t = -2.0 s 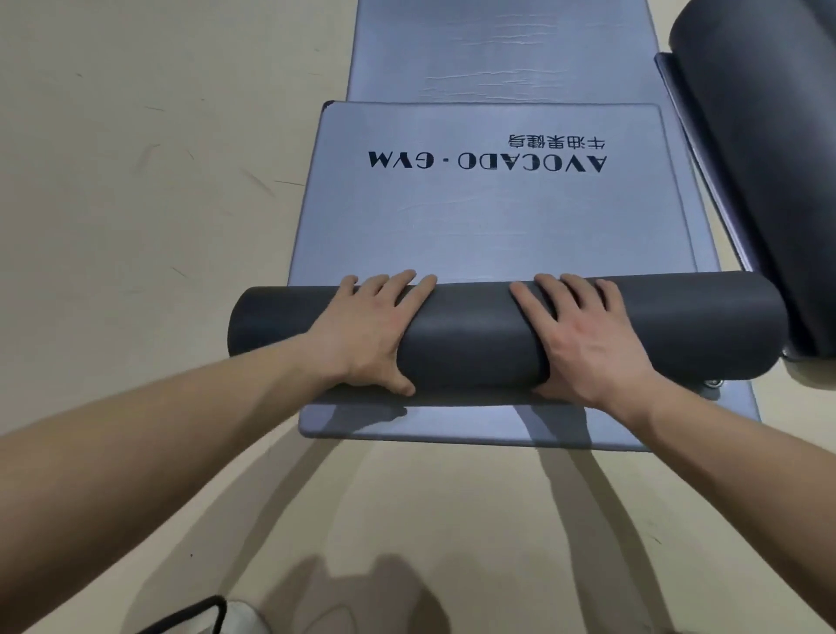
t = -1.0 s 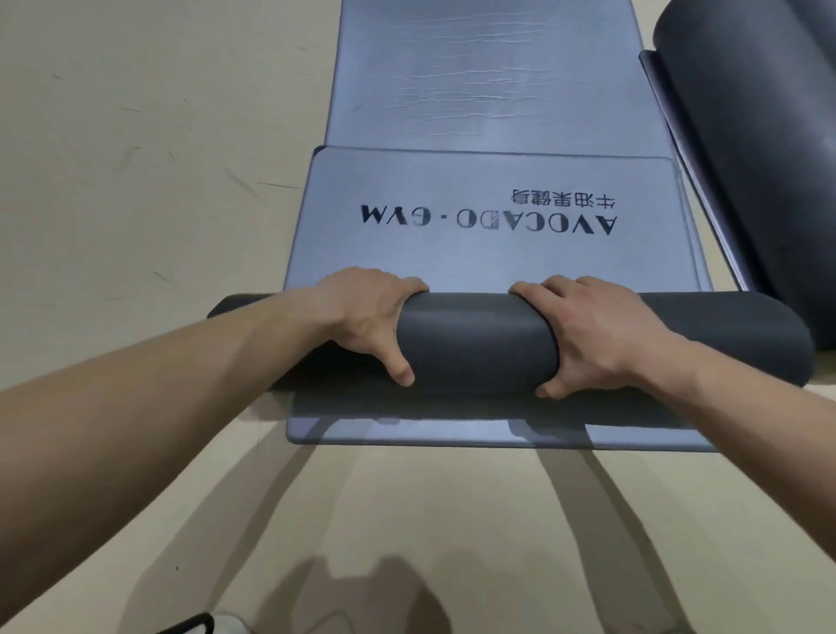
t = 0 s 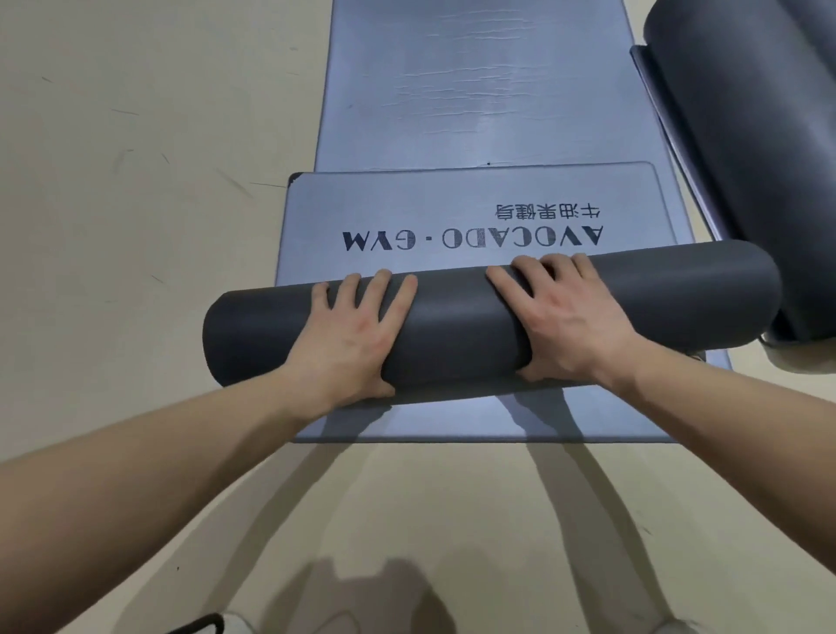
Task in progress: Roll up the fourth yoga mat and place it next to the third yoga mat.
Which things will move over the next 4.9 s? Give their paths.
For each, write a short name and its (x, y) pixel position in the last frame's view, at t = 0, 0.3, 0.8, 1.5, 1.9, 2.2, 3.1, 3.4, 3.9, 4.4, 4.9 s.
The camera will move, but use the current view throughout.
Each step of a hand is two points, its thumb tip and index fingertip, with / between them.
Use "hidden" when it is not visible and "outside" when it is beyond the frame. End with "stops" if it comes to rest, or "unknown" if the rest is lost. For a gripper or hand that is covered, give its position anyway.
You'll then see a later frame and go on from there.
black and blue-grey yoga mat: (486, 324) (495, 341) (489, 310) (498, 320) (500, 297) (506, 344) (464, 332) (501, 329) (540, 284) (615, 227) (667, 181)
left hand: (393, 396)/(404, 280) (381, 387)/(414, 286) (406, 361)/(416, 254) (409, 383)/(414, 263) (398, 358)/(408, 242) (397, 386)/(416, 288) (489, 407)/(426, 407) (537, 364)/(489, 368) (577, 299)/(531, 320) (671, 229)/(609, 252) (784, 210)/(689, 194)
right hand: (529, 377)/(506, 274) (520, 420)/(509, 289) (518, 373)/(504, 255) (509, 376)/(488, 249) (514, 357)/(486, 244) (532, 428)/(509, 287) (553, 297)/(541, 243) (543, 299)/(534, 309) (574, 270)/(583, 261) (692, 276)/(697, 258) (722, 285)/(802, 203)

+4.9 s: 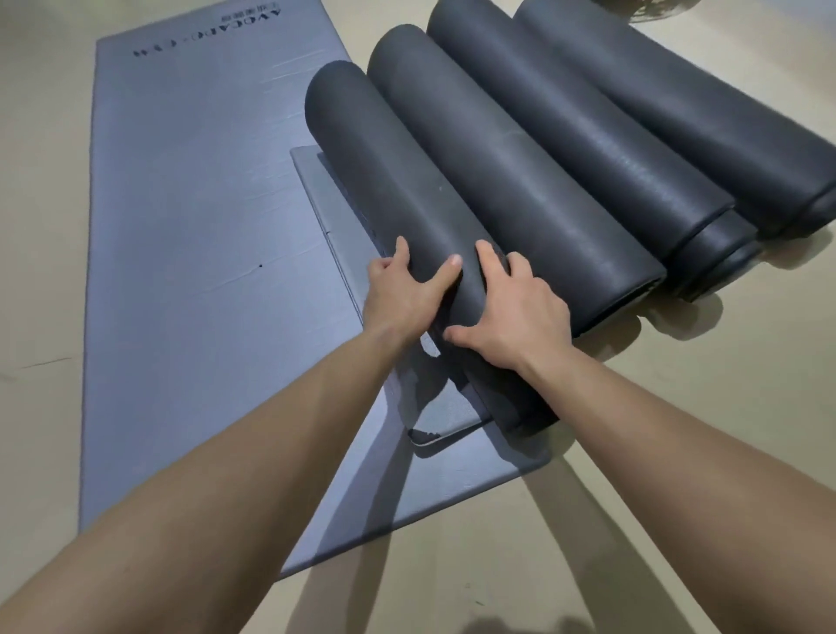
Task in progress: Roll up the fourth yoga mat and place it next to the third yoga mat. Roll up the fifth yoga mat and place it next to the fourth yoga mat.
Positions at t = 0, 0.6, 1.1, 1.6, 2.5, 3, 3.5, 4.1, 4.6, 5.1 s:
black and blue-grey yoga mat: (421, 229) (417, 209) (455, 187) stops
black and blue-grey yoga mat: (229, 242) (229, 242) (229, 242) (266, 247) (242, 245) (185, 292) (185, 289) (219, 313) (213, 357) (237, 371)
left hand: (459, 254)/(411, 249) (477, 234)/(416, 232) (501, 214)/(444, 216) (305, 552)/(304, 437) (83, 595)/(111, 528) outside (25, 579)/(6, 601) (103, 593)/(70, 519) outside (115, 623)/(93, 537)
right hand: (444, 335)/(480, 238) (460, 343)/(509, 246) (492, 307)/(521, 226) (408, 540)/(384, 446) (351, 489)/(308, 444) (313, 535)/(280, 502) (258, 475)/(292, 450) (274, 487)/(260, 409) (243, 548)/(296, 496) (217, 491)/(277, 459)

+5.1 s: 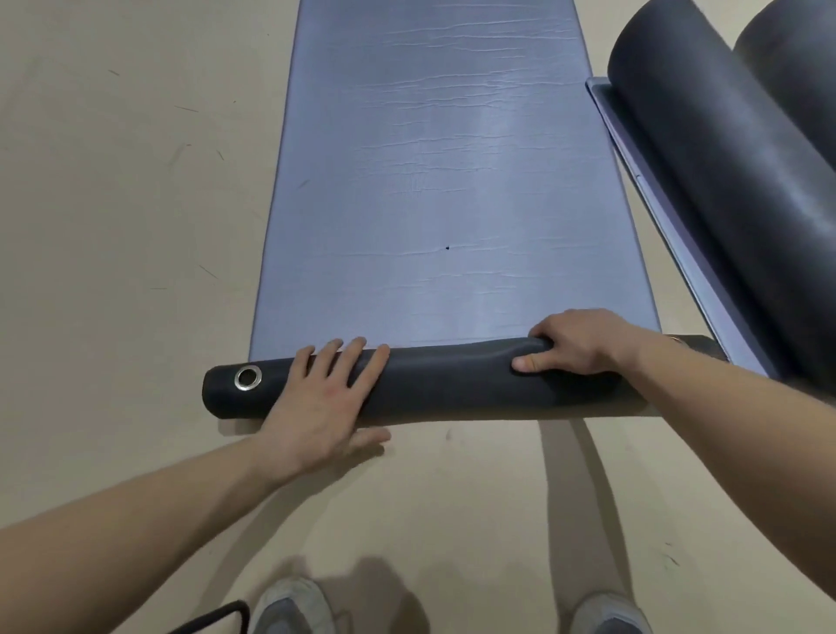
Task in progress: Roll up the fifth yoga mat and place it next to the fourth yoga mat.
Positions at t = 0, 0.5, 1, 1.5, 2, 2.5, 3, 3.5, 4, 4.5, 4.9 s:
black and blue-grey yoga mat: (451, 268) (454, 291) (452, 323) (462, 365) (463, 363) (464, 366) (465, 359) (472, 366) (478, 370) (471, 352) (473, 379)
left hand: (384, 421)/(376, 348) (387, 411)/(403, 329) (391, 400)/(389, 349) (399, 443)/(400, 383) (391, 424)/(403, 343) (392, 424)/(397, 348) (388, 406)/(397, 342) (404, 413)/(401, 345) (398, 426)/(403, 357) (386, 403)/(397, 312) (391, 437)/(405, 344)
right hand: (507, 360)/(536, 358) (521, 383)/(496, 327) (519, 394)/(502, 353) (516, 441)/(500, 362) (532, 395)/(503, 336) (508, 405)/(492, 339) (506, 401)/(493, 334) (517, 404)/(493, 331) (524, 415)/(499, 327) (520, 382)/(496, 309) (511, 410)/(488, 332)

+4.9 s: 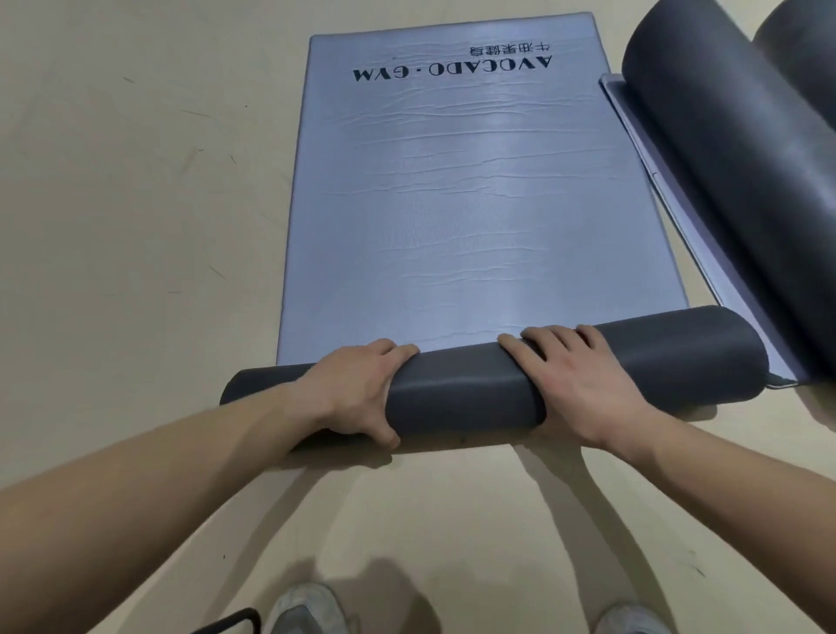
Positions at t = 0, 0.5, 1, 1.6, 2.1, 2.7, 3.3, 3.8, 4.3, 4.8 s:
black and blue-grey yoga mat: (487, 382) (490, 372) (487, 344) (493, 371) (492, 347) (485, 340) (483, 360) (481, 329) (478, 344) (472, 374)
left hand: (404, 440)/(418, 347) (402, 425)/(413, 349) (398, 400)/(406, 310) (406, 441)/(408, 330) (403, 413)/(409, 316) (412, 396)/(416, 306) (413, 425)/(414, 319) (412, 393)/(415, 289) (420, 411)/(427, 299) (425, 441)/(426, 337)
right hand: (527, 414)/(502, 334) (518, 419)/(498, 324) (527, 384)/(502, 304) (523, 424)/(499, 326) (523, 398)/(495, 314) (520, 396)/(501, 292) (532, 401)/(514, 311) (562, 375)/(537, 279) (552, 394)/(529, 284) (566, 425)/(515, 326)

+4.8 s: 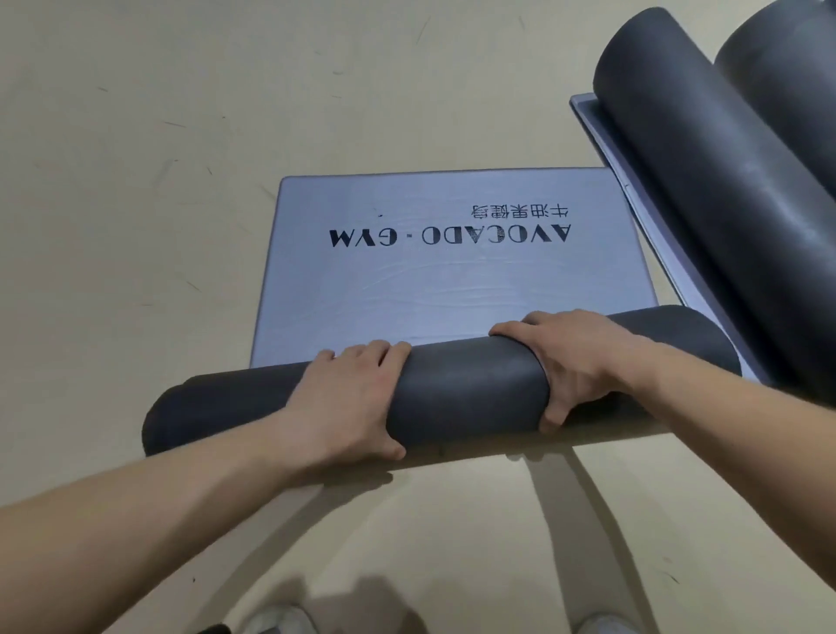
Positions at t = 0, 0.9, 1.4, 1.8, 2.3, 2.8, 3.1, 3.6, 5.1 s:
black and blue-grey yoga mat: (447, 387) (442, 386) (444, 348) (462, 382) (462, 332) (423, 337) (430, 342) (448, 356) (480, 362)
left hand: (399, 456)/(401, 350) (362, 431)/(400, 344) (390, 405)/(398, 292) (388, 439)/(399, 345) (413, 388)/(403, 300) (457, 346)/(401, 328) (468, 345)/(405, 332) (461, 418)/(413, 310) (265, 347)/(191, 376)
right hand: (539, 437)/(489, 338) (496, 449)/(477, 327) (487, 415)/(469, 302) (513, 427)/(475, 333) (493, 378)/(451, 284) (438, 318)/(466, 291) (444, 395)/(460, 348) (500, 333)/(429, 274) (664, 324)/(756, 333)

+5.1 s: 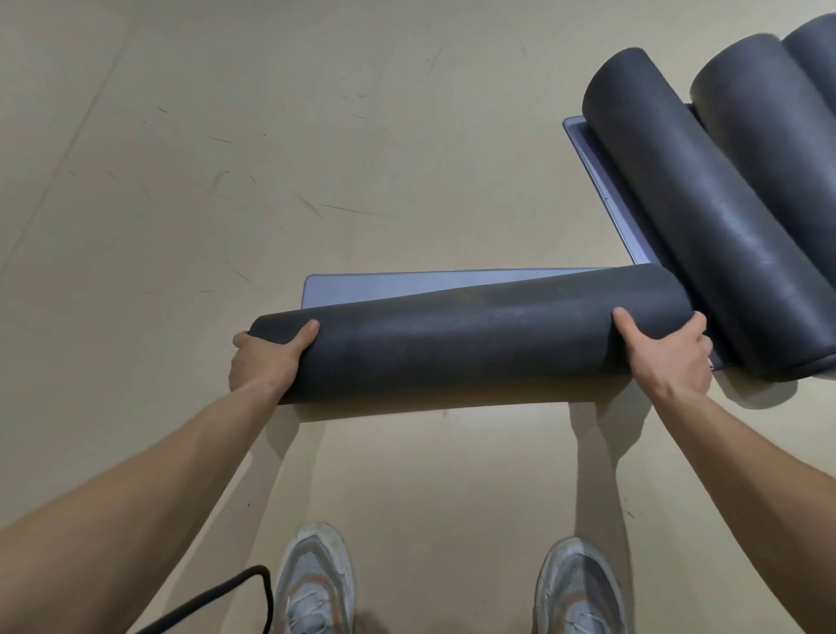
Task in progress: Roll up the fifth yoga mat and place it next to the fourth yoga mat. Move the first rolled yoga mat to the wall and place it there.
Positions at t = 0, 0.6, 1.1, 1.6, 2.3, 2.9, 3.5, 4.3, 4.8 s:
black and blue-grey yoga mat: (477, 336) (476, 326) (469, 325) (473, 333) (451, 338) (457, 345) (485, 363) (533, 290) hidden
left hand: (312, 321)/(252, 344) (345, 306)/(291, 264) (423, 344)/(417, 271) (407, 357)/(373, 304) (263, 317)/(236, 329) (290, 324)/(279, 282) (469, 354)/(430, 370) (519, 322)/(499, 300) unknown
right hand: (620, 308)/(694, 317) (517, 341)/(522, 277) (504, 375)/(518, 285) (599, 264)/(633, 254) (637, 293)/(642, 319) (640, 299)/(681, 335) (516, 313)/(534, 314) (538, 279)/(568, 278) unknown

